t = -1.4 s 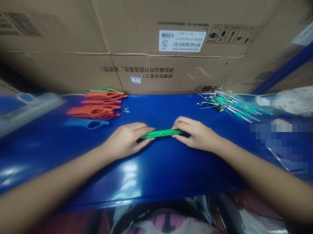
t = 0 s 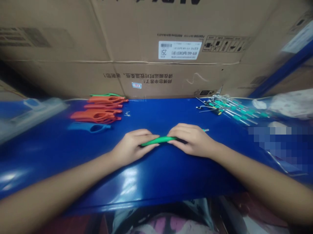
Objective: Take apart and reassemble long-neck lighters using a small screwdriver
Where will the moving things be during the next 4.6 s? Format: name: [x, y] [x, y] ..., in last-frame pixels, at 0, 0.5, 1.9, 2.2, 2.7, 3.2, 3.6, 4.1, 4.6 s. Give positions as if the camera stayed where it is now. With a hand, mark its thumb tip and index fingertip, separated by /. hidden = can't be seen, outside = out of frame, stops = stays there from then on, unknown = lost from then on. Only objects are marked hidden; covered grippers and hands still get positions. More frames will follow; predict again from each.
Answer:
green long-neck lighter: [164, 139] [161, 127] [165, 137] [165, 139] [165, 138] [167, 134] [167, 132] [170, 136] [170, 138]
small black and yellow screwdriver: [214, 110] [214, 110] [214, 110] [214, 110] [214, 110] [214, 110] [217, 104] [221, 97] [188, 100]
left hand: [157, 146]/[162, 139] [153, 133]/[153, 132] [153, 143]/[157, 137] [153, 146]/[157, 139] [153, 143]/[155, 137] [156, 140]/[157, 133] [154, 140]/[155, 132] [155, 141]/[158, 134] [157, 146]/[161, 136]
right hand: [171, 142]/[168, 140] [181, 132]/[178, 120] [178, 137]/[175, 140] [178, 140]/[177, 142] [177, 139]/[176, 142] [180, 131]/[181, 127] [212, 114]/[215, 107] [219, 100]/[219, 94] [182, 101]/[185, 98]

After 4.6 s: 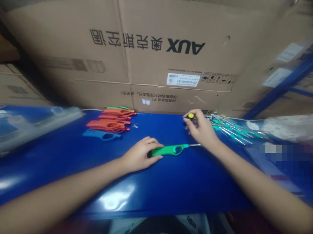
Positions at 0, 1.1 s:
small black and yellow screwdriver: [191, 118] [175, 123]

